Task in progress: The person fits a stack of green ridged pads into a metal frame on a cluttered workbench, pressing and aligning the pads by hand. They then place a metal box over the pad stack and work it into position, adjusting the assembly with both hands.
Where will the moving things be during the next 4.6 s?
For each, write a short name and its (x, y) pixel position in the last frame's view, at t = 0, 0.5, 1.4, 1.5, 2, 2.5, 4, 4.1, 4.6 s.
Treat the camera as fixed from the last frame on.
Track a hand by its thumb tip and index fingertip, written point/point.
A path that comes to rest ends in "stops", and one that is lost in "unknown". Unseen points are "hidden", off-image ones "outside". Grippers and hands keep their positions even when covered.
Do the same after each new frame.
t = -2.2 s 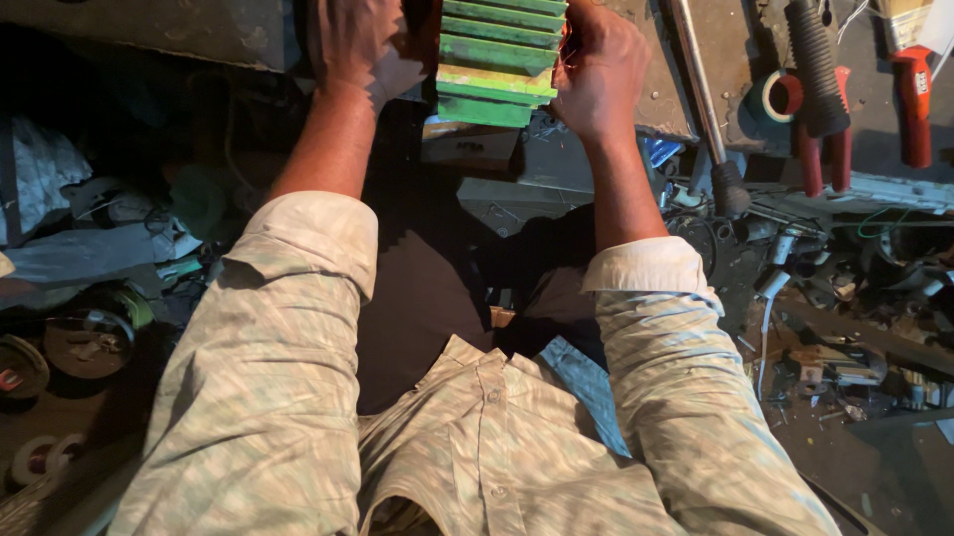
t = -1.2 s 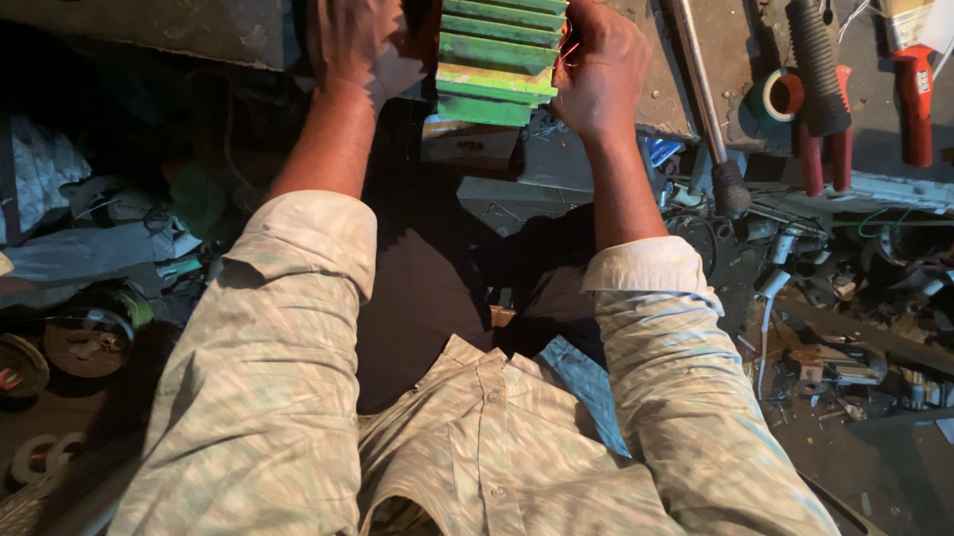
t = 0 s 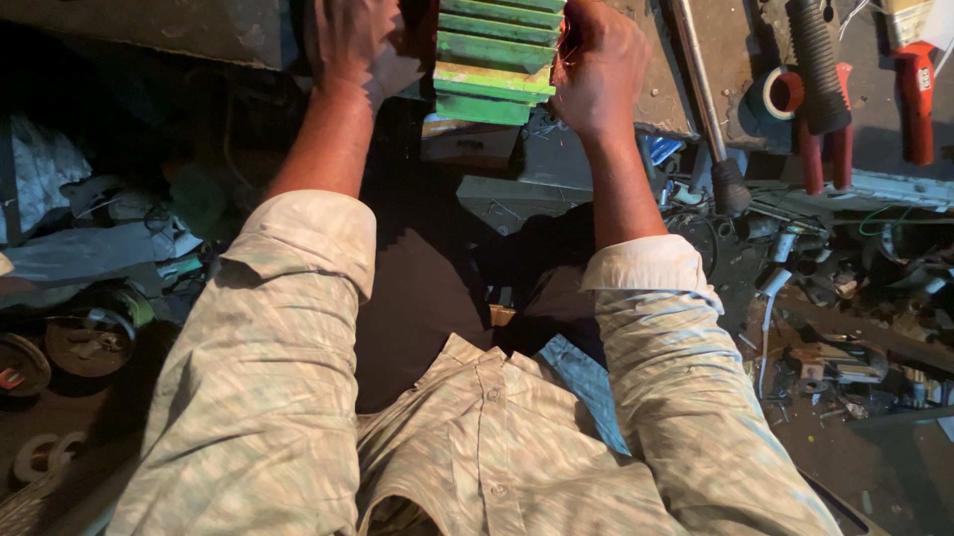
right hand: (539, 26)/(555, 17) (544, 26)/(558, 26) (544, 26)/(562, 23) (543, 22)/(563, 24) (547, 21)/(561, 18) (542, 24)/(561, 22) (558, 25)/(563, 9) (552, 21)/(563, 13) (557, 17)/(562, 10)

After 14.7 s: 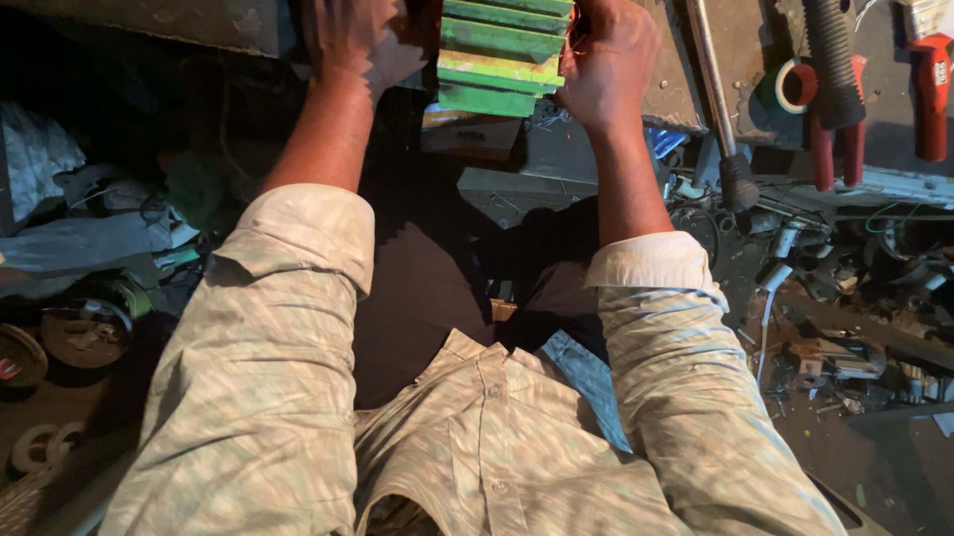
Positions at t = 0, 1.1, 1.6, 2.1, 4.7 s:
green finned motor housing with copper windings: (504, 52) (505, 51) (505, 51) (505, 51) (540, 76)
right hand: (549, 10)/(561, 5) (541, 13)/(568, 1) (546, 15)/(571, 5) (547, 19)/(573, 12) (568, 48)/(570, 12)

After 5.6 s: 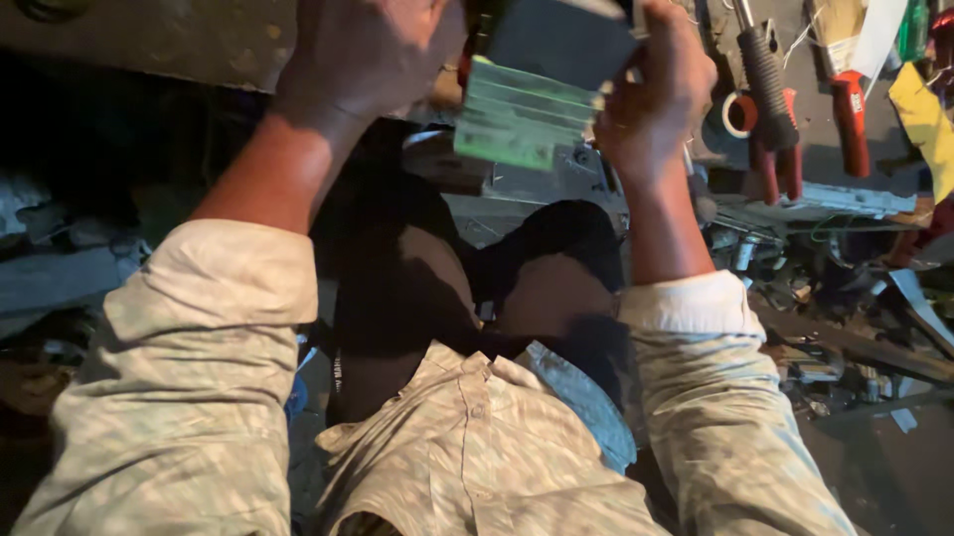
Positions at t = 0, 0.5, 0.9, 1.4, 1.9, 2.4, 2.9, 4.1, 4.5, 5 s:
green finned motor housing with copper windings: (537, 74) (476, 63) (457, 56) (464, 57) (473, 55) (465, 51) (471, 53) (479, 64) (484, 63) (490, 63)
right hand: (605, 55)/(633, 13) (563, 47)/(571, 15) (551, 49)/(551, 49) (541, 57)/(546, 60) (536, 112)/(534, 104) (534, 54)/(545, 25) (527, 56)/(537, 3) (521, 58)/(540, 44) (517, 57)/(533, 26) (510, 54)/(535, 46)

